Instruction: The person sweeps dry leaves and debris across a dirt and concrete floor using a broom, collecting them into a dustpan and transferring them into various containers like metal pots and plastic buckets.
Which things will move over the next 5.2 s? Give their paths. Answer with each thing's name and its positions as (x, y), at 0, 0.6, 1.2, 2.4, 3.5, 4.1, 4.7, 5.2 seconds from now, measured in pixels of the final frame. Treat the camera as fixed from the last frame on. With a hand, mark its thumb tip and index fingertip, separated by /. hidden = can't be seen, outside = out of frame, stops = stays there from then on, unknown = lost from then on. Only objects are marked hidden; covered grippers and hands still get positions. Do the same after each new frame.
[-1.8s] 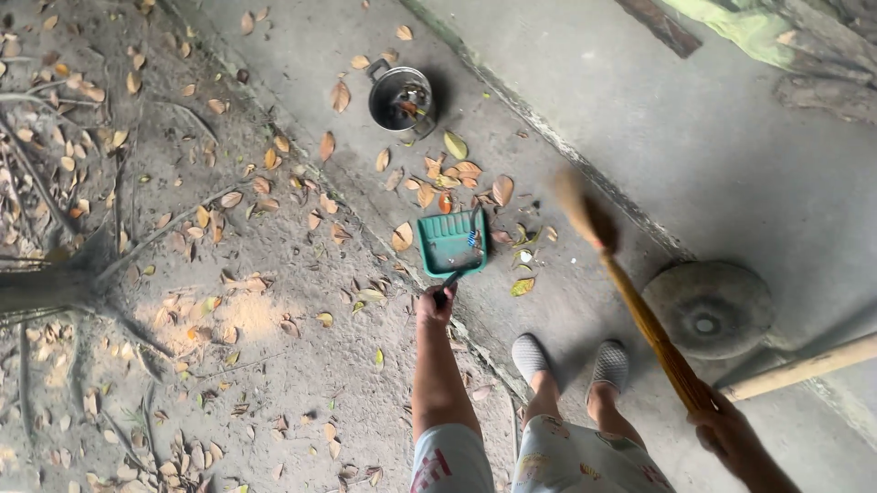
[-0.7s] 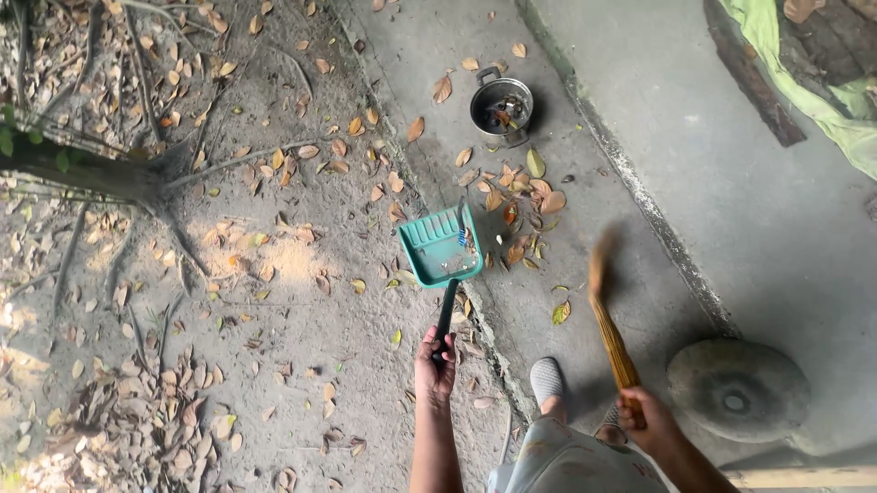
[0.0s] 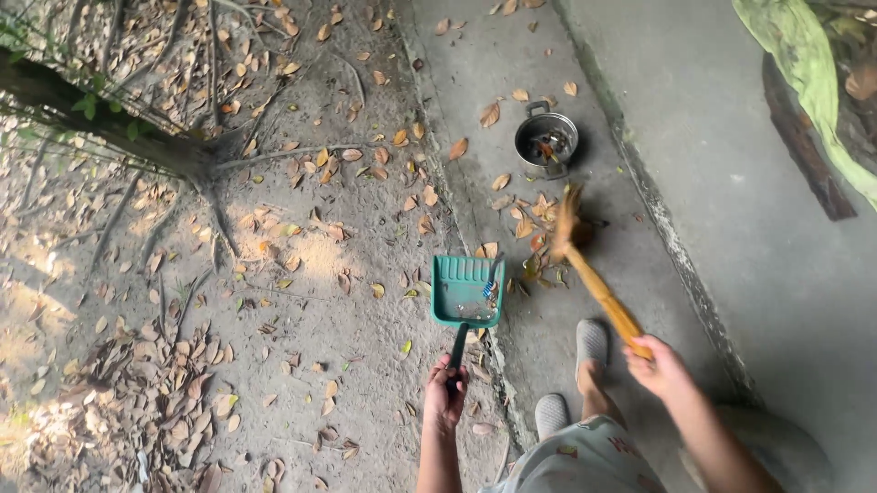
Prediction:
straw broom: (584, 271) (600, 264) (632, 208) (520, 252) (523, 275) (504, 261) (512, 208) (503, 164)
green dustpan with black handle: (467, 292) (479, 268) (474, 266) (416, 250) (412, 274) (407, 268) (411, 240) (409, 228)
left hand: (451, 369)/(447, 356) (456, 334)/(457, 327) (447, 312)/(451, 309) (409, 261)/(408, 262) (394, 294)/(399, 294) (382, 301)/(384, 299) (395, 268)/(396, 264) (392, 256)/(394, 254)
right hand: (632, 334)/(624, 337) (635, 293)/(639, 296) (657, 232)/(658, 237) (534, 288)/(540, 288) (537, 306)/(547, 307) (571, 303)/(568, 288) (536, 235)/(538, 230) (543, 199)/(542, 192)

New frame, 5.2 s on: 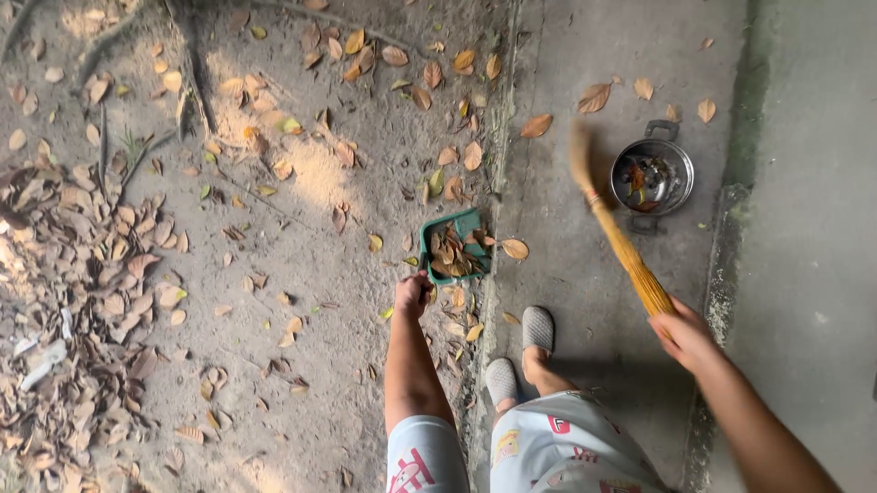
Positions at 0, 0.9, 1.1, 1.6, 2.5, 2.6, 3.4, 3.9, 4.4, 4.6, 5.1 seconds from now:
straw broom: (617, 236) (580, 302) (510, 329) (613, 360) (591, 307) (572, 321) (539, 408) (562, 358) (694, 349) (627, 286) (624, 137)
green dustpan with black handle: (455, 246) (449, 269) (442, 274) (443, 292) (435, 285) (437, 283) (433, 304) (408, 262) (461, 226) (482, 219) (454, 101)
left hand: (423, 276)/(426, 272) (397, 306)/(404, 300) (405, 306)/(410, 301) (393, 341)/(396, 333) (389, 339)/(393, 334) (394, 336)/(398, 331) (374, 354)/(379, 349) (355, 352)/(356, 338) (414, 325)/(414, 305) (441, 302)/(441, 283) (453, 201)/(449, 181)
right hand: (651, 321)/(650, 301) (598, 382)/(604, 352) (578, 416)/(573, 372) (633, 462)/(637, 424) (610, 412)/(626, 374) (588, 403)/(598, 369) outside/(591, 444) (628, 443)/(626, 434) (685, 404)/(689, 413) (627, 328)/(636, 334) (668, 244)/(665, 245)

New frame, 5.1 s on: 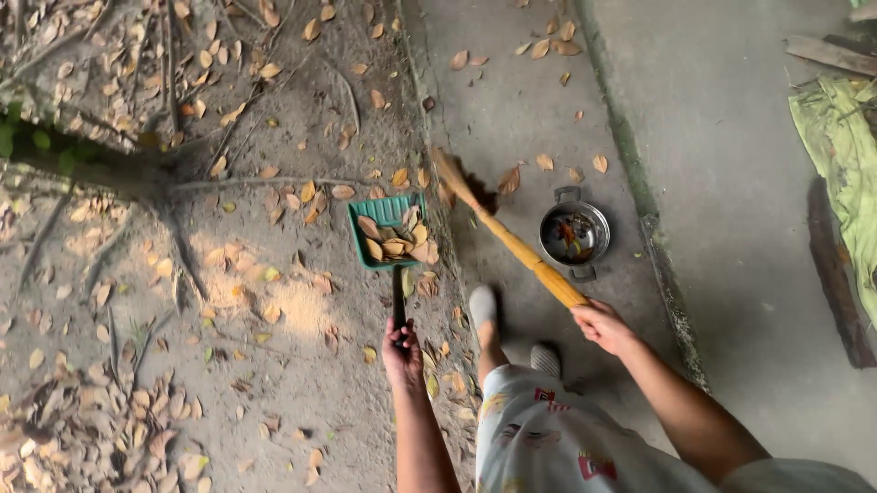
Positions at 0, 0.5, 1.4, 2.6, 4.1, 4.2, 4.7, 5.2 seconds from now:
straw broom: (510, 237) (526, 145) (492, 133) (420, 260) (357, 343) (354, 351) (351, 341) (363, 308)
green dustpan with black handle: (389, 231) (444, 181) (481, 172) stops
metal pot with two handles: (574, 233) (574, 233) (574, 233) (574, 233) (445, 285) (442, 290) (455, 299) (502, 273)
left hand: (398, 328)/(393, 310) (411, 202)/(413, 204) (471, 165)/(481, 180) (506, 302)/(480, 299) (441, 331)/(423, 341) (438, 336)/(421, 347) (432, 328)/(415, 336) (447, 314)/(425, 318)
right hand: (573, 309)/(573, 309) (563, 231)/(561, 234) (531, 225)/(526, 219) (584, 245)/(587, 244) (471, 262)/(466, 265) (464, 267)/(458, 269) (470, 272)/(466, 276) (531, 268)/(525, 273)

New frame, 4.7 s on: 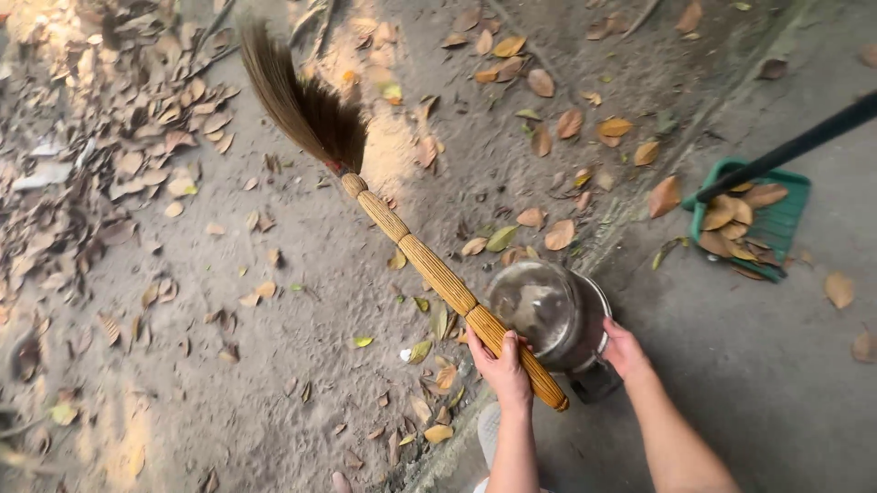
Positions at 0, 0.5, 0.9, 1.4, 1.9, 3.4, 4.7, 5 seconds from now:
straw broom: (403, 236) (457, 214) (502, 222) (675, 332) (863, 451) outside (599, 369) (666, 430)
metal pot with two handles: (548, 315) (624, 346) (605, 386) outside stops
left hand: (510, 333)/(477, 313) (549, 340)/(513, 310) (572, 365)/(536, 331) outside/(698, 467) outside outside/(557, 461) (505, 411)/(497, 375) (630, 345)/(616, 308)
right hand: (604, 309)/(589, 305) (673, 383)/(652, 375) (658, 419)/(665, 420) outside/(742, 492) outside outside outside/(647, 475) outside

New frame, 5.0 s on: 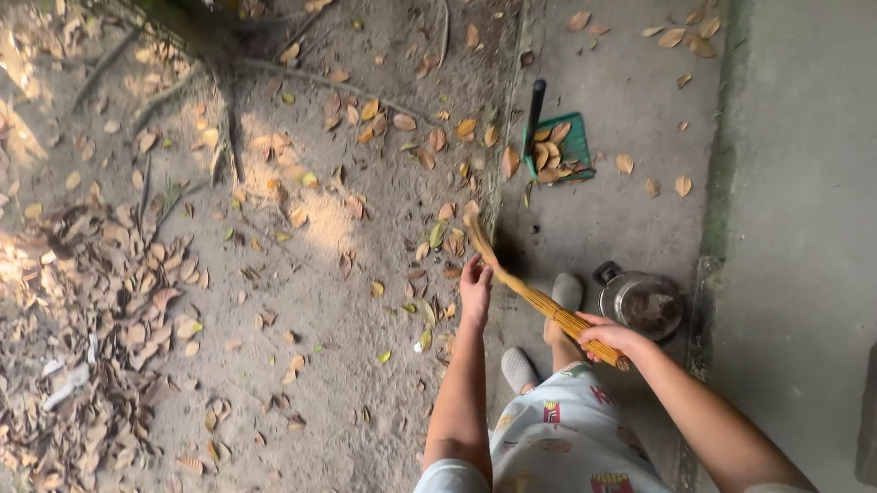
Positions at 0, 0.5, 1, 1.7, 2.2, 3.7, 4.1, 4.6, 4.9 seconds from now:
straw broom: (528, 292) (628, 198) (733, 209) (698, 161) (597, 134) (606, 109) (520, 79) (540, 147) (506, 103)
green dustpan with black handle: (558, 149) (558, 149) (558, 149) (561, 142) (483, 135) (466, 138) (449, 111) (433, 80) (439, 64)
left hand: (488, 266)/(480, 253) (535, 152)/(510, 140) (539, 90)/(513, 97) (532, 107)/(534, 114) (436, 103)/(435, 109) (414, 103)/(419, 105) (397, 108)/(402, 108) (410, 105)/(411, 106) (419, 89)/(419, 90)
right hand: (578, 337)/(570, 314) (635, 249)/(641, 226) (761, 268)/(770, 264) (708, 217)/(718, 221) (603, 162)/(602, 170) (595, 142)/(602, 145) (556, 119)/(557, 116) (540, 159)/(543, 168) (537, 139)/(539, 134)

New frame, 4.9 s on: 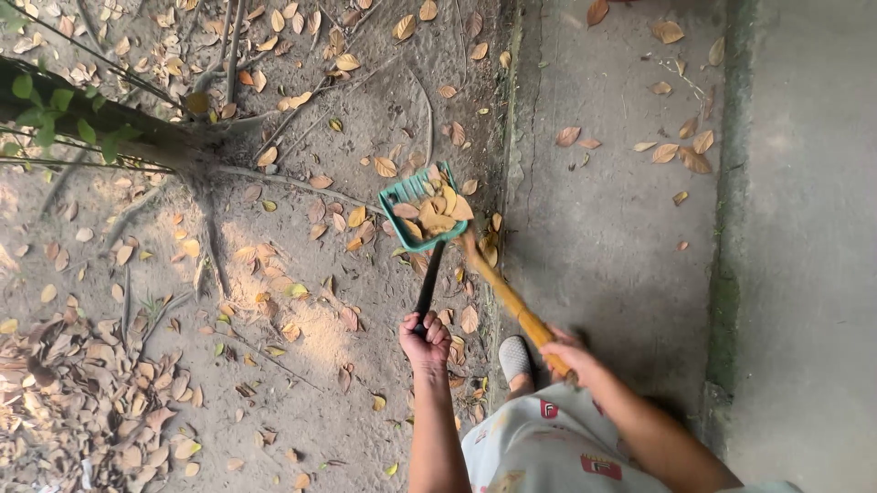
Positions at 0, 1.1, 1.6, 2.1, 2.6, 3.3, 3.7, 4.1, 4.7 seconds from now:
straw broom: (504, 292) (643, 148) (735, 137) (665, 118) (622, 45) (721, 19) outside outside outside
green dustpan with black handle: (425, 208) (578, 17) outside outside outside outside outside outside outside
left hand: (413, 315)/(413, 317) (519, 173)/(518, 176) (511, 113)/(508, 114) (503, 75)/(501, 76) (501, 69)/(497, 72) (545, 23)/(541, 27) (559, 5)/(558, 10) outside/(570, 16) (533, 14)/(537, 20)
right hand: (542, 347)/(541, 326) (684, 211)/(683, 198) (722, 171)/(725, 176) (666, 169)/(666, 171) (637, 71)/(627, 82) (734, 46)/(728, 50) (800, 26)/(798, 34) (744, 5)/(734, 14) outside

